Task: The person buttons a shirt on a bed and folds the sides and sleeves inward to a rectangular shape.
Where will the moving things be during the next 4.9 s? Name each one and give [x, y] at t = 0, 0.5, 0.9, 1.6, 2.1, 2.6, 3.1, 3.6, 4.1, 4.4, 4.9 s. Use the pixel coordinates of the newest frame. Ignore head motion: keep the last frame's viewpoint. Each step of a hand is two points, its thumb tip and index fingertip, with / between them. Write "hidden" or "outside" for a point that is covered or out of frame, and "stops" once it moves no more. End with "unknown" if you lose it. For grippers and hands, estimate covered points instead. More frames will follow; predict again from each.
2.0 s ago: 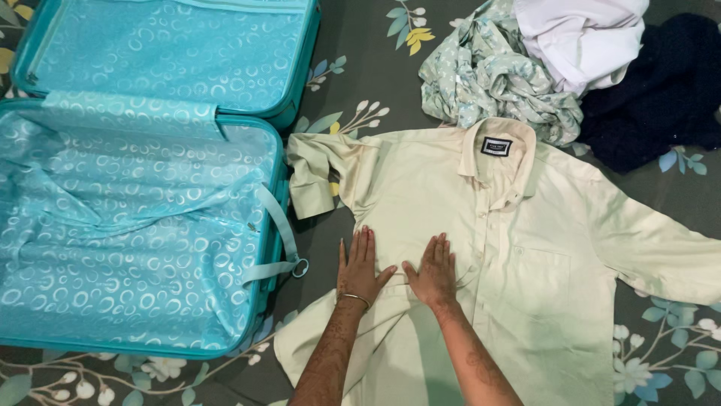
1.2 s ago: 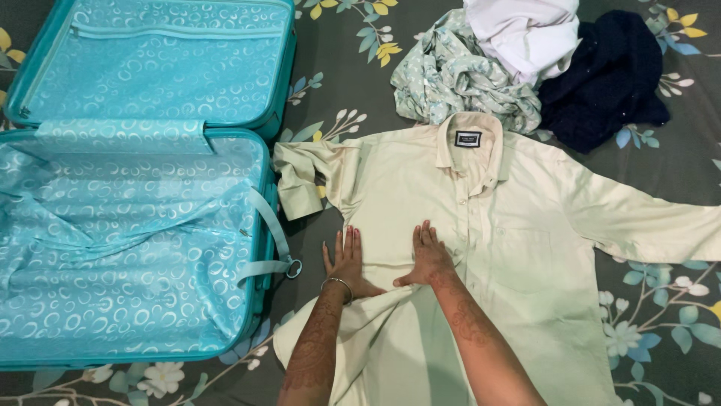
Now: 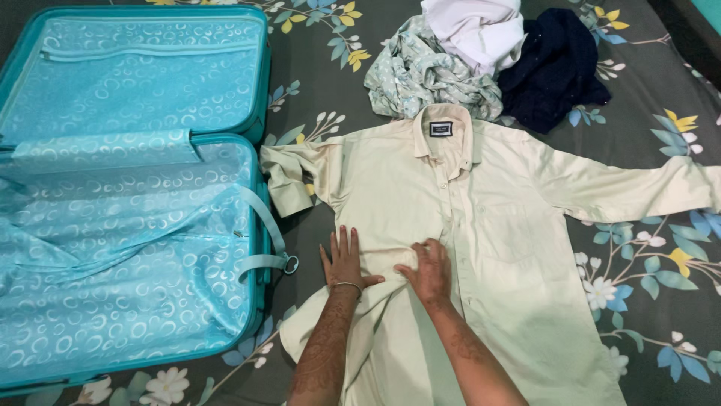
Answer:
cream button-up shirt: [451, 265] [453, 262] [457, 257] [458, 263] [465, 266] [466, 265] [464, 263] [462, 267] [461, 270] [459, 267] [465, 276]
left hand: [384, 284]/[352, 227] [341, 247]/[345, 237] [342, 256]/[348, 236] [358, 279]/[343, 254] [403, 344]/[398, 328] [349, 280]/[351, 264] [342, 274]/[343, 267] [343, 304]/[342, 278] [341, 308]/[330, 288] [347, 320]/[333, 314] [351, 342]/[341, 347]
right hand: [398, 269]/[414, 247] [439, 257]/[436, 247] [449, 257]/[449, 246] [443, 280]/[443, 271] [451, 293]/[442, 280] [456, 293]/[452, 276] [463, 273]/[459, 264] [462, 294]/[479, 295] [461, 302]/[472, 296] [463, 314]/[471, 307] [466, 328]/[471, 332]

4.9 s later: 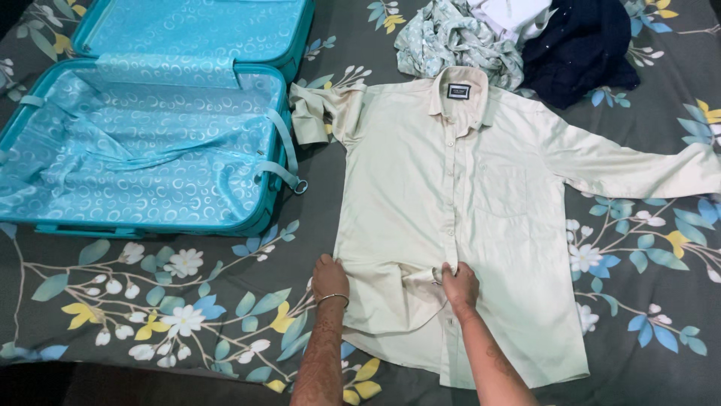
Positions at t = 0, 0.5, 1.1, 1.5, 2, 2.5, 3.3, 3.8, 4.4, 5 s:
cream button-up shirt: [451, 217] [454, 214] [446, 208] [451, 205] [448, 214] [448, 207] [448, 203] [444, 200] [440, 192] [439, 190]
left hand: [340, 259]/[331, 262] [342, 269]/[334, 270] [329, 284]/[324, 273] [327, 288]/[323, 269] [363, 282]/[358, 253] [362, 265]/[348, 257] [362, 254]/[368, 219] [375, 208]/[379, 191] [384, 199]/[390, 170] [380, 197]/[401, 144]
right hand: [445, 264]/[450, 271] [433, 270]/[448, 289] [439, 299]/[452, 310] [442, 288]/[455, 294] [382, 291]/[405, 253] [388, 273]/[404, 227] [390, 270]/[365, 207] [377, 248]/[380, 204] [399, 201]/[407, 152] [398, 176]/[409, 144]

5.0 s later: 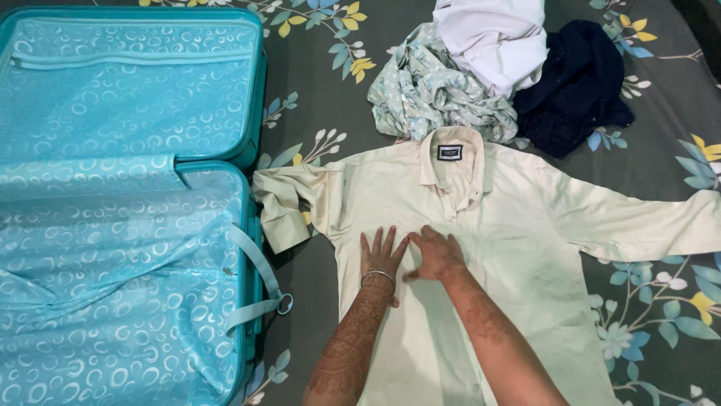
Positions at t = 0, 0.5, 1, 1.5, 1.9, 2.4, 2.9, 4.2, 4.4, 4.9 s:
cream button-up shirt: [460, 299] [463, 287] [458, 280] [460, 264] [462, 262] [459, 258] [457, 263] [464, 298] stops
left hand: [389, 309]/[405, 237] [411, 248]/[404, 212] [410, 239]/[402, 203] [385, 195]/[390, 175] [404, 152]/[404, 140] [396, 166]/[401, 154] [397, 171]/[396, 152] [393, 282]/[366, 252] [392, 282]/[364, 252] [412, 305]/[398, 275]
right hand: [408, 282]/[414, 234] [442, 196]/[452, 179] [446, 188]/[446, 179] [398, 193]/[399, 174] [400, 195]/[402, 175] [396, 191]/[403, 163] [394, 198]/[403, 174] [411, 264]/[431, 238] [407, 289]/[431, 257] [422, 305]/[439, 276]

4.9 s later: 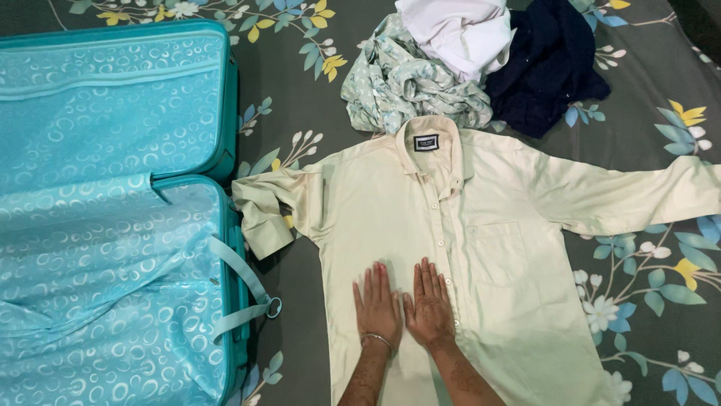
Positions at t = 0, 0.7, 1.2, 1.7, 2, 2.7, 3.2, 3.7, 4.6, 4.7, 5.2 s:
cream button-up shirt: [445, 284] [456, 283] [458, 285] [455, 271] [448, 273] [450, 263] [451, 264] [451, 271] [461, 284] [462, 287] [467, 293]
left hand: [396, 293]/[380, 266] [415, 297]/[400, 267] [419, 300]/[403, 270] [448, 216]/[439, 214] [451, 198]/[446, 194] [437, 182]/[441, 172] [438, 180]/[439, 176] [444, 242]/[439, 235] [457, 283]/[444, 275] [462, 294]/[446, 280] [466, 338]/[455, 326]
right hand: [405, 293]/[420, 262] [462, 292]/[474, 260] [456, 247]/[461, 220] [454, 241]/[456, 215] [464, 220]/[466, 195] [454, 189]/[456, 176] [450, 208]/[457, 185] [451, 215]/[452, 191] [468, 309]/[467, 277] [473, 322]/[469, 290] [474, 325]/[473, 293]

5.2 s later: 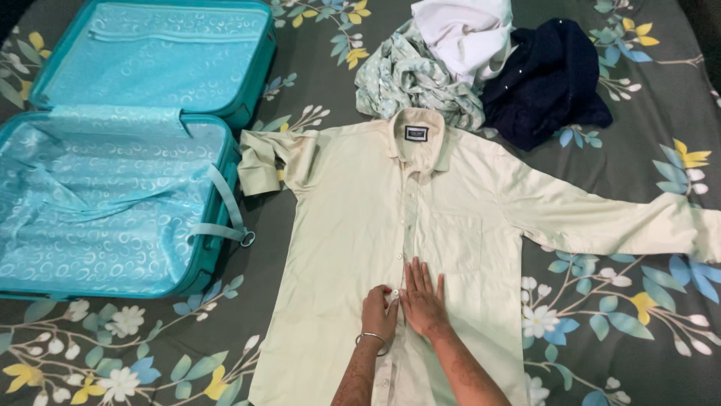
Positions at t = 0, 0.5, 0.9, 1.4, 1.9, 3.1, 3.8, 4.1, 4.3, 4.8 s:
left hand: [395, 301]/[388, 289] [390, 315]/[388, 290] [388, 333]/[385, 319] [380, 342]/[382, 335] [397, 368]/[391, 353] [390, 363]/[387, 358] [390, 363]/[388, 358] [388, 366]/[387, 364] [388, 366]/[386, 363] [392, 373]/[390, 366]
right hand: [402, 290]/[410, 262] [390, 338]/[408, 290] [400, 338]/[403, 323] [394, 336]/[401, 336] [404, 357]/[406, 346] [397, 367]/[400, 373] [395, 358]/[393, 359] [395, 361]/[394, 362] [401, 358]/[395, 361] [399, 362]/[398, 357]

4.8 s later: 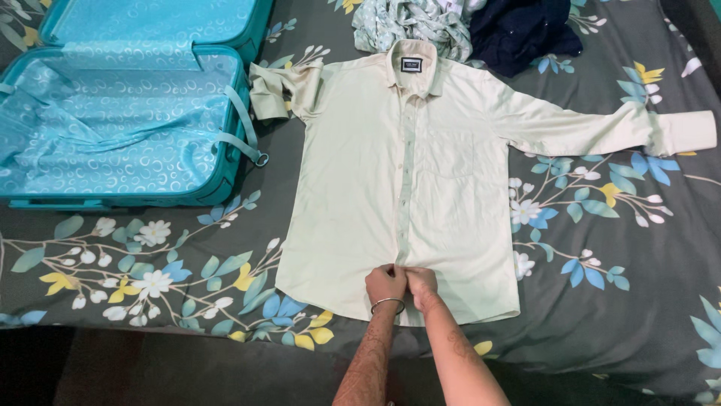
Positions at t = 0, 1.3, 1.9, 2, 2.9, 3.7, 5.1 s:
cream button-up shirt: [403, 178] [405, 176] [402, 175] [401, 175] [402, 171] [400, 163] [403, 175]
left hand: [396, 267]/[393, 265] [390, 267]/[380, 264] [390, 267]/[379, 263] [388, 266]/[379, 257] [388, 226]/[389, 222] stops
right hand: [400, 271]/[399, 269] [395, 268]/[397, 268] [397, 267]/[400, 268] [396, 267]/[399, 268] [396, 227]/[401, 229] [398, 225]/[400, 225] [398, 227]/[403, 231]

